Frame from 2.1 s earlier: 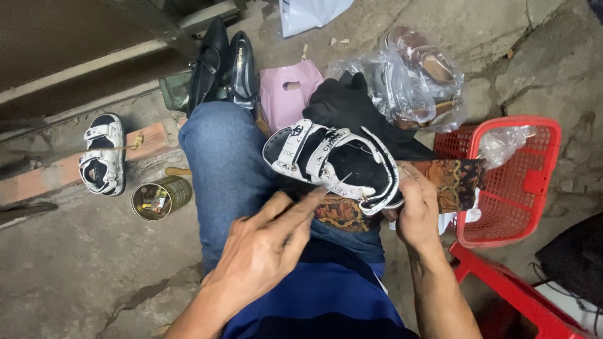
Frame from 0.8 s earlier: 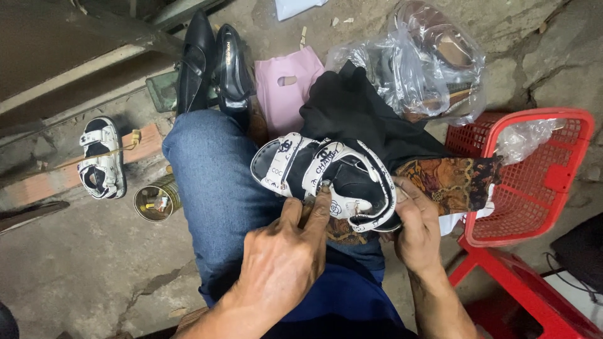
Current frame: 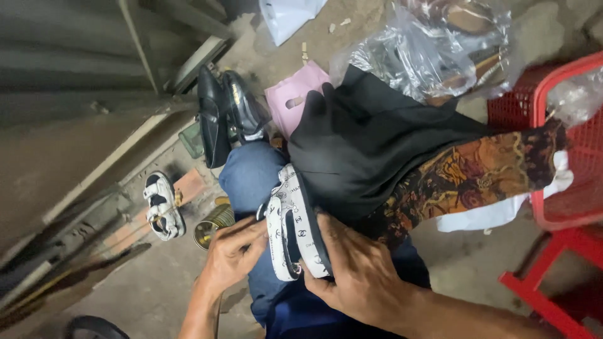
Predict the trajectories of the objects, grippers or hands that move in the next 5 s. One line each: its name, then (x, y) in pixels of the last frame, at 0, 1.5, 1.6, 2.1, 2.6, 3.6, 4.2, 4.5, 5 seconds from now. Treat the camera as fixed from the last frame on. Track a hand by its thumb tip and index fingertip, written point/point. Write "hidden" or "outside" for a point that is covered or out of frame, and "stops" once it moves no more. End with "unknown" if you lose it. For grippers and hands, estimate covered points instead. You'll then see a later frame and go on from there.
white and black strap sandal: (294, 224) (183, 268) (201, 261) (249, 241) (267, 226) (266, 235) (240, 256) (263, 238) (293, 214)
stitching awl: hidden hidden hidden (213, 235) (213, 240) (213, 247) (227, 257) (241, 254) (237, 251)
left hand: (265, 236)/(272, 220) (177, 254)/(184, 253) (190, 257)/(198, 254) (226, 239)/(220, 229) (257, 228)/(250, 186) (233, 241)/(211, 232) (235, 253)/(236, 249) (246, 250)/(257, 252) (247, 243)/(257, 250)
right hand: (304, 260)/(321, 216) (203, 261)/(190, 236) (224, 239)/(221, 233) (295, 222)/(298, 224) (291, 204)/(281, 196) (298, 217)/(286, 221) (258, 284)/(258, 234) (291, 244)/(299, 202) (320, 218)/(332, 176)

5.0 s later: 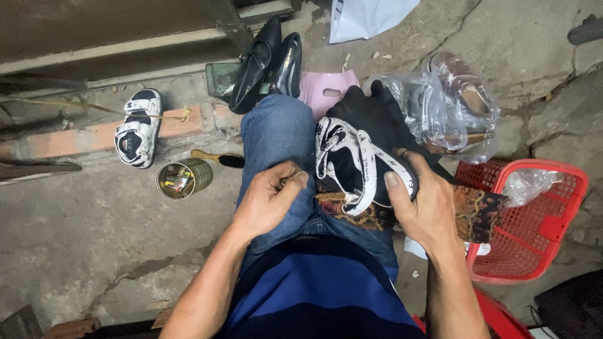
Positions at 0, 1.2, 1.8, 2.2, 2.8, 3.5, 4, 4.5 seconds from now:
white and black strap sandal: (360, 165) (356, 166) (360, 166) (338, 169) (332, 173) (354, 152) (354, 144) (355, 144)
stitching awl: (285, 182) hidden hidden (232, 207) (190, 177) hidden hidden (329, 167)
thin sewing thread: hidden (351, 180) (355, 167) hidden hidden hidden hidden hidden
left hand: (299, 177)/(303, 188) (326, 182)/(330, 180) (323, 173)/(327, 165) (259, 194)/(238, 217) (209, 172)/(193, 165) (326, 190)/(336, 176) (330, 185)/(339, 175) (333, 182)/(348, 157)
right hand: (389, 175)/(397, 150) (373, 173)/(381, 164) (377, 176)/(382, 166) (353, 202)/(372, 166) (421, 197)/(444, 177) (390, 153)/(401, 132) (394, 131)/(400, 121) (397, 136)/(401, 124)

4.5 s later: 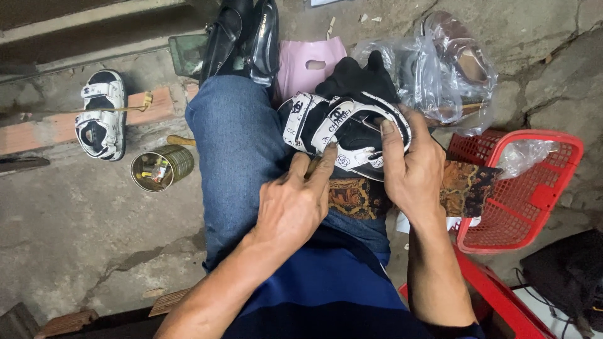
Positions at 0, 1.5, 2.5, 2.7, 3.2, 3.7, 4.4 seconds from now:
white and black strap sandal: (344, 130) (344, 126) (344, 149) (316, 154) (347, 157) (310, 157) (312, 156)
left hand: (319, 178)/(335, 149) (325, 171)/(336, 141) (313, 165)/(333, 138) (297, 165)/(309, 152) (350, 152)/(352, 152) (309, 158)/(308, 140) (302, 156)/(319, 152)
right hand: (391, 124)/(395, 107) (392, 109)/(384, 112) (354, 188)/(364, 166) (334, 197)/(367, 158) (375, 200)/(403, 159) (332, 236)/(370, 170) (406, 212)/(392, 213)

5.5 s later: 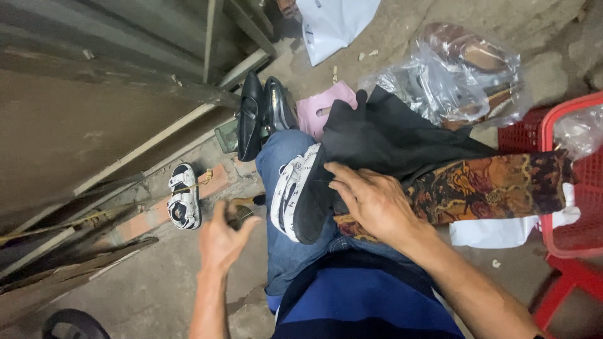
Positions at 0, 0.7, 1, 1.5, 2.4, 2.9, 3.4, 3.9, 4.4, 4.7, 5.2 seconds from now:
white and black strap sandal: (301, 194) (286, 210) (309, 199) (330, 187) (331, 186) (335, 187) (338, 186) (338, 178) (342, 179) (339, 187) (341, 186)
stitching awl: (236, 217) (256, 217) (266, 217) (275, 224) (285, 224) (282, 220) (279, 217) (298, 218) (318, 218) (330, 218) hidden
thin sewing thread: hidden hidden (294, 193) (299, 197) hidden hidden hidden (366, 159) (363, 160) (352, 168) (335, 181)
left hand: (264, 221)/(237, 215) (263, 205)/(255, 225) (282, 209)/(277, 219) (295, 211)/(298, 203) (297, 214)/(299, 215) (307, 191)/(316, 179) (296, 208)/(301, 200) (341, 185)/(339, 173) (337, 183)/(343, 185) (338, 207)/(331, 222) (308, 187)/(311, 194)
right hand: (334, 183)/(326, 165) (339, 258)/(339, 258) (325, 202)/(335, 171) (353, 181)/(363, 164) (351, 171)/(360, 167) (357, 171)/(363, 168) (362, 167)/(364, 169) (377, 157)/(372, 169) (373, 161)/(366, 167) (364, 170)/(360, 173) (350, 172)/(357, 176)

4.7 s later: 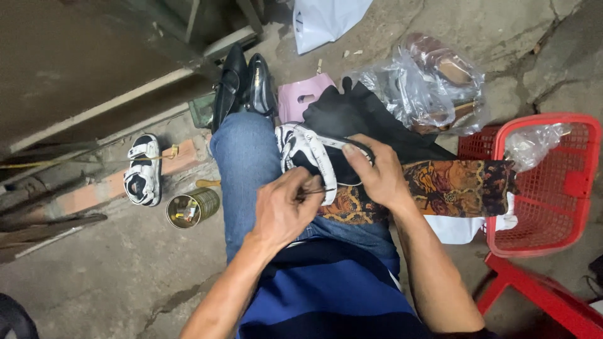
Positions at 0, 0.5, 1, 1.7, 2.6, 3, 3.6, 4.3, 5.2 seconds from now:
white and black strap sandal: (320, 160) (323, 157) (327, 155) (321, 149) (318, 153) (320, 151) (325, 147) (329, 149) (333, 155)
stitching awl: (307, 192) hidden hidden hidden hidden hidden hidden hidden (319, 154)
thin sewing thread: (334, 144) (316, 155) (325, 149) (338, 140) (341, 139) (341, 137) (341, 138) (349, 137) (336, 151)
left hand: (317, 181)/(307, 195) (288, 160)/(289, 168) (291, 168)/(295, 153) (298, 151)/(305, 144) (302, 143)/(314, 140) (295, 146)/(301, 151) (310, 142)/(307, 146) (315, 155)/(311, 151) (318, 155)/(316, 149)
right hand: (346, 147)/(340, 152) (333, 145)/(338, 153) (339, 147)/(340, 151) (344, 143)/(340, 150) (354, 137)/(347, 160) (354, 138)/(349, 161) (363, 136)/(353, 154) (363, 136)/(356, 152) (376, 140)/(364, 164)

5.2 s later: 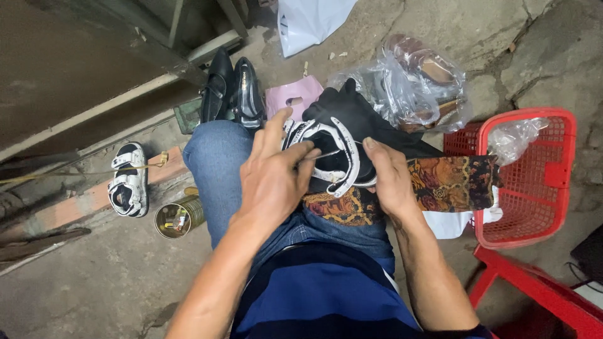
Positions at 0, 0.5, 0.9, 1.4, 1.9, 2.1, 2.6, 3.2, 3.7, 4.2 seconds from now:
white and black strap sandal: (328, 156) (336, 156) (336, 152) (330, 154) (331, 154) (332, 155) (343, 154) (342, 156) (305, 156) (288, 159)
stitching awl: (316, 156) (304, 161) (296, 162) (308, 161) hidden hidden hidden hidden hidden (228, 207)
thin sewing thread: (332, 153) (355, 144) (356, 140) (357, 137) (353, 139) (352, 139) (353, 139) (353, 140) hidden hidden
left hand: (314, 157)/(312, 151) (319, 163)/(319, 158) (308, 166)/(307, 165) (315, 157)/(318, 155) (312, 161)/(317, 157) (313, 158)/(318, 152) (320, 137)/(322, 123) (313, 139)/(312, 147) (256, 189)/(259, 191) (220, 178)/(226, 198)
right hand: (369, 141)/(359, 165) (367, 142)/(357, 166) (367, 140)/(359, 166) (369, 136)/(358, 160) (366, 137)/(356, 162) (366, 138)/(355, 162) (366, 139)/(355, 161) (368, 138)/(356, 159) (313, 160)/(325, 147) (477, 135)/(489, 175)

